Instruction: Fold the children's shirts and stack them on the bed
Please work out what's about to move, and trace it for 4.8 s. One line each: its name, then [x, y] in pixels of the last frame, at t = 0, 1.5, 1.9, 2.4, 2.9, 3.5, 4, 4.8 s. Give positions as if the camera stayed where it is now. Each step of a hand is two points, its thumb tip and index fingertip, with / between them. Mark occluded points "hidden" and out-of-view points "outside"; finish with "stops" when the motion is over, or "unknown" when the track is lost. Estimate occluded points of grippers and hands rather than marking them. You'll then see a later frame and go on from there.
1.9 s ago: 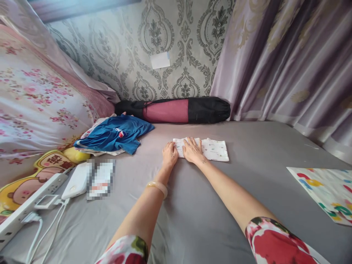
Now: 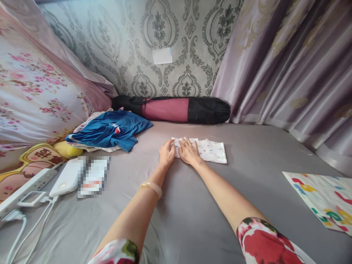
left hand: [173, 145]/[175, 140] [183, 151]/[184, 146] [183, 151]/[184, 146] [183, 151]/[183, 146] [183, 151]/[183, 146] [183, 147]/[182, 147] [179, 145]/[178, 142] [179, 142]/[180, 140]
right hand: [180, 147]/[179, 140] [194, 148]/[192, 142] [202, 148]/[200, 142] [203, 148]/[201, 142] [206, 149]/[205, 142] [211, 147]/[209, 143] [214, 148]/[211, 143] [218, 145]/[215, 142]

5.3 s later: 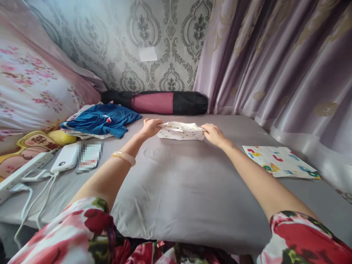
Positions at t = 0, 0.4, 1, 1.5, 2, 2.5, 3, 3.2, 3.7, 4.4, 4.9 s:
white patterned child's shirt: [181, 131] [181, 146] [180, 149] stops
left hand: [160, 127]/[163, 126] [157, 145]/[163, 144] [165, 149]/[172, 146] [177, 152]/[177, 146] [160, 140]/[159, 142] [157, 139]/[157, 138] [177, 147]/[178, 142] [177, 147]/[178, 142] [175, 147]/[176, 142] [172, 146]/[172, 142] [166, 146]/[166, 141]
right hand: [205, 131]/[199, 129] [206, 148]/[198, 147] [194, 148]/[187, 145] [181, 150]/[180, 143] [182, 149]/[182, 143] stops

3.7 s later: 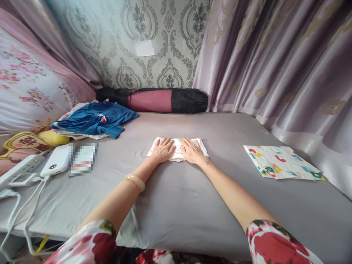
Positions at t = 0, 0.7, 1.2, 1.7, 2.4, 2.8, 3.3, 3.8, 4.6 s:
left hand: [174, 147]/[175, 142] [170, 147]/[170, 142] [165, 147]/[164, 141] [159, 146]/[159, 140] [169, 147]/[169, 141] [166, 148]/[167, 142] [156, 147]/[156, 141] [154, 148]/[154, 143] [153, 148]/[153, 143]

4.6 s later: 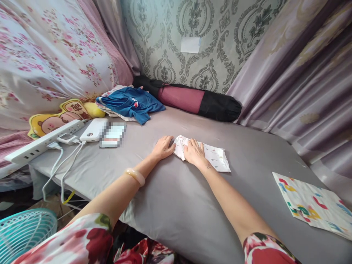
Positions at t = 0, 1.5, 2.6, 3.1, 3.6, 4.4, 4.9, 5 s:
left hand: [175, 144]/[175, 139] [181, 150]/[184, 144] [181, 152]/[185, 146] [181, 152]/[185, 146] [181, 152]/[185, 146] [181, 152]/[184, 146] [177, 141]/[173, 141] [178, 143]/[173, 145]
right hand: [185, 145]/[187, 140] [186, 147]/[187, 140] [199, 149]/[202, 142] [203, 151]/[205, 146] [208, 154]/[209, 148] [214, 157]/[216, 150] [228, 160]/[226, 162] [223, 158]/[223, 160]

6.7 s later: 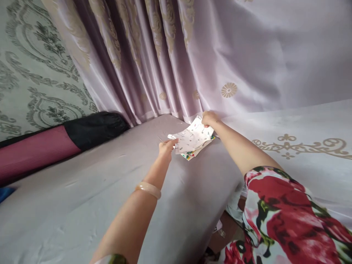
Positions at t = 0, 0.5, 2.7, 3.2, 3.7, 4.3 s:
white patterned child's shirt: [192, 138] [191, 139] hidden hidden [185, 143] [185, 143]
blue Pepsi T-shirt: [5, 193] [5, 193] [5, 193] [5, 193] outside [88, 220]
left hand: [178, 140]/[176, 143] [180, 144]/[176, 147] outside outside unknown

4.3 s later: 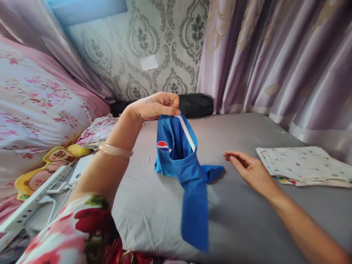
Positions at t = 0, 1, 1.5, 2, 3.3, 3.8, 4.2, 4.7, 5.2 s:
blue Pepsi T-shirt: [184, 167] [180, 157] [199, 174] [199, 165] [187, 119] [188, 112] [187, 111] [192, 123] [190, 126]
left hand: [185, 116]/[170, 109] [168, 123]/[163, 118] [171, 156]/[171, 152] [168, 137]/[168, 138] [155, 83]/[152, 84] [152, 64]/[154, 67] [156, 61]/[152, 68] [159, 76]/[159, 80] [157, 74]/[156, 79]
right hand: [230, 157]/[225, 155] [194, 153]/[201, 153] [215, 157]/[212, 153] [215, 144]/[217, 148] [215, 75]/[213, 82] [215, 61]/[213, 69] [214, 62]/[214, 70] [206, 76]/[209, 84] [212, 69]/[210, 79]

